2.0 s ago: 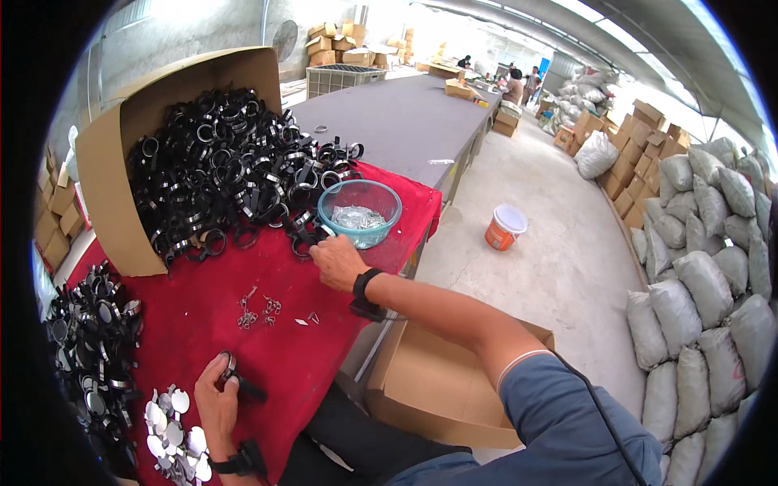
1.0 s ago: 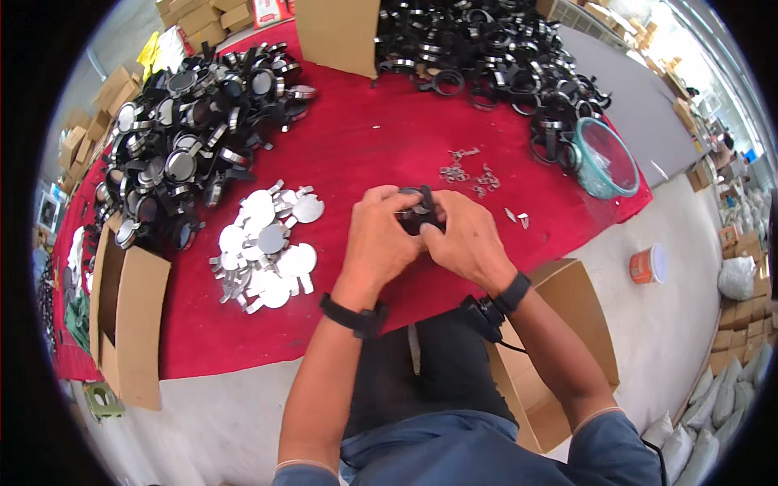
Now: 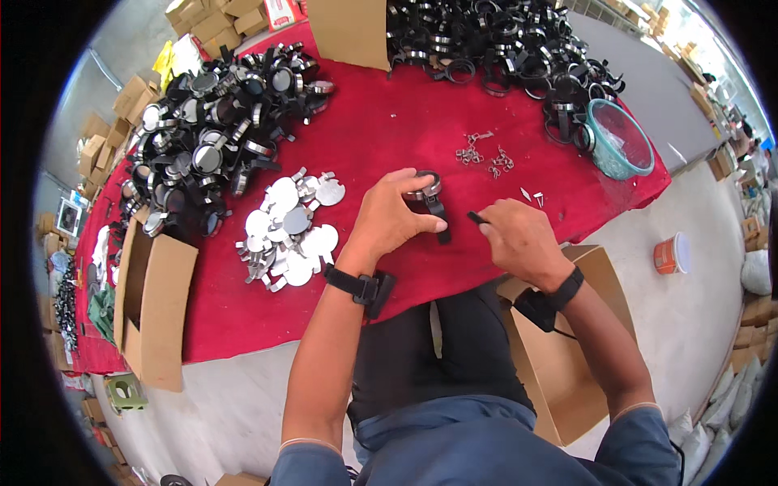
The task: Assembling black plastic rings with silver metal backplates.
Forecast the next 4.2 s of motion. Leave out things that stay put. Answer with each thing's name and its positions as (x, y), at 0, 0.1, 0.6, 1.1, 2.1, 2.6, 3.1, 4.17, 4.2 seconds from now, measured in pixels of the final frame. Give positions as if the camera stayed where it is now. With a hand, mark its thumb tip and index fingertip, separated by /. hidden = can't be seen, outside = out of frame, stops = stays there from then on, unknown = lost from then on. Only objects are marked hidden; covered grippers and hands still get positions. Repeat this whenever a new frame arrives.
black ring with silver lid and handle: (427, 194) (427, 198) (425, 228) (422, 210) (420, 209) hidden hidden hidden hidden
flat black plastic tool: (477, 219) (482, 218) (472, 238) (443, 199) hidden hidden (594, 171) stops
left hand: (437, 230)/(428, 179) (434, 235)/(427, 181) (376, 324)/(419, 190) (435, 246)/(419, 197) (431, 243)/(419, 200) (223, 144)/(200, 105) (467, 132)/(472, 104) (410, 81)/(422, 93) (412, 92)/(424, 104)
right hand: (484, 230)/(485, 227) (490, 228)/(490, 224) (477, 241)/(475, 238) (451, 207)/(448, 197) (446, 235)/(457, 226) (574, 171)/(578, 164) (550, 176)/(549, 182) (544, 174)/(542, 178) (549, 172)/(547, 175)

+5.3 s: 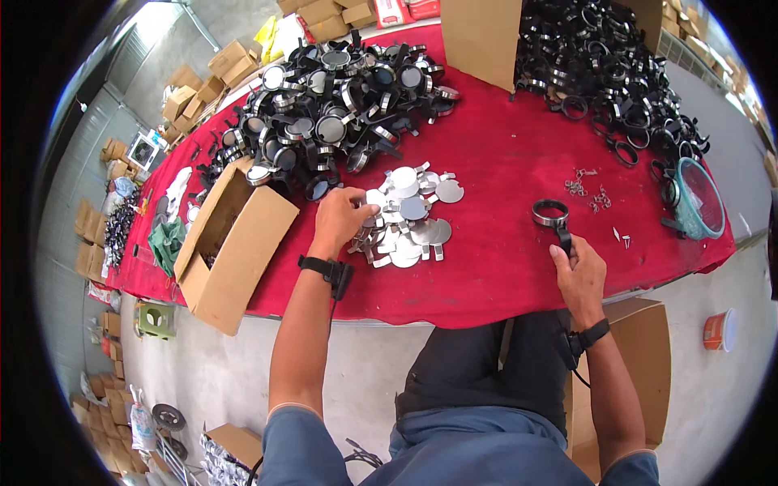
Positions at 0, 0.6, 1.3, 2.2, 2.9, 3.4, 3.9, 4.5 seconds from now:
round silver backplate: (374, 199) (489, 258) (582, 194) (559, 213) (538, 215) (550, 216) stops
left hand: (370, 207)/(359, 196) (493, 248)/(496, 239) (523, 218)/(513, 187) (554, 225)/(550, 199) (528, 230)/(534, 210) (543, 262)/(546, 216) (548, 265)/(550, 219) (549, 264)/(548, 220)
right hand: (556, 249)/(564, 238) (522, 273)/(523, 246) (596, 210)/(598, 201) (578, 222)/(578, 219) (544, 210)/(546, 227) (574, 199)/(571, 211) (581, 170)/(583, 170) (582, 159)/(582, 158)

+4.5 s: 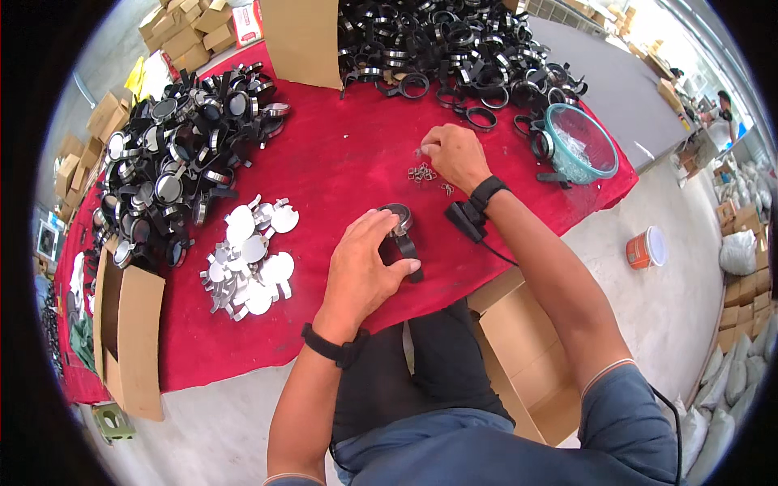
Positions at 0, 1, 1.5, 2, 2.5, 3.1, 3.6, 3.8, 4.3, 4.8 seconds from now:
black ring with steel band and handle: (397, 224) (397, 225) (397, 226) (397, 224) (396, 225) (395, 227) (393, 220) (393, 218) (391, 216) (380, 223)
round silver backplate: (397, 215) (397, 216) (395, 217) (395, 215) (395, 217) (393, 216) (389, 213) (390, 212) (388, 211) (378, 218)
small wire spring clip: hidden hidden hidden (444, 183) (432, 215) (399, 229) hidden hidden hidden hidden
left hand: (408, 266)/(393, 220) (408, 266)/(393, 220) (405, 263)/(391, 215) (406, 263)/(392, 215) (407, 264)/(393, 215) (391, 243)/(389, 214) (377, 237)/(387, 216) (376, 237)/(386, 215) (373, 237)/(381, 216) (365, 241)/(374, 220)
right hand: (425, 139)/(426, 138) (446, 168)/(445, 168) (456, 166)/(457, 166) (451, 172)/(449, 175) (437, 210)/(437, 209) (420, 235)/(410, 230) (396, 246)/(394, 242) (395, 246)/(394, 240) (391, 244)/(391, 238) (384, 253)/(381, 244)

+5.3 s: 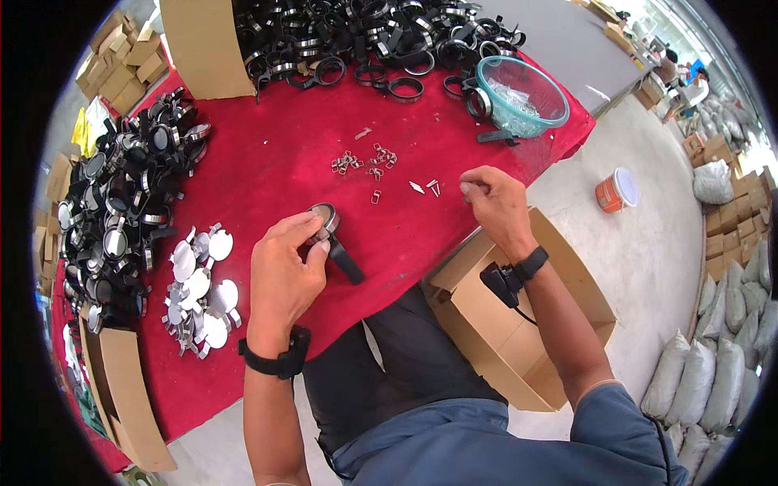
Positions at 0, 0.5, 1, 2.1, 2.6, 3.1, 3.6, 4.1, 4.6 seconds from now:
flat black plastic tool: (496, 137) (496, 137) (496, 137) (496, 137) (496, 137) (496, 137) (496, 137) (483, 122) (417, 150)
right hand: (465, 186)/(464, 178) (438, 190)/(447, 191) (436, 191)/(439, 180) (340, 225)/(338, 228) (344, 227)/(342, 230) (336, 252)/(332, 233) (439, 163)/(433, 144) (482, 146)/(485, 142) (414, 161)/(409, 157)

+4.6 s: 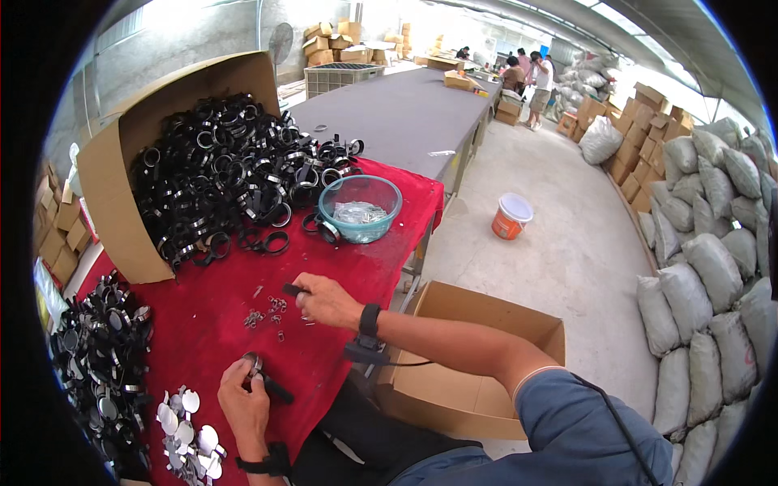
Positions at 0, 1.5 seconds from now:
left hand: (255, 381)/(245, 362) (276, 374)/(256, 357)
right hand: (296, 300)/(293, 297) (267, 374)/(284, 366)

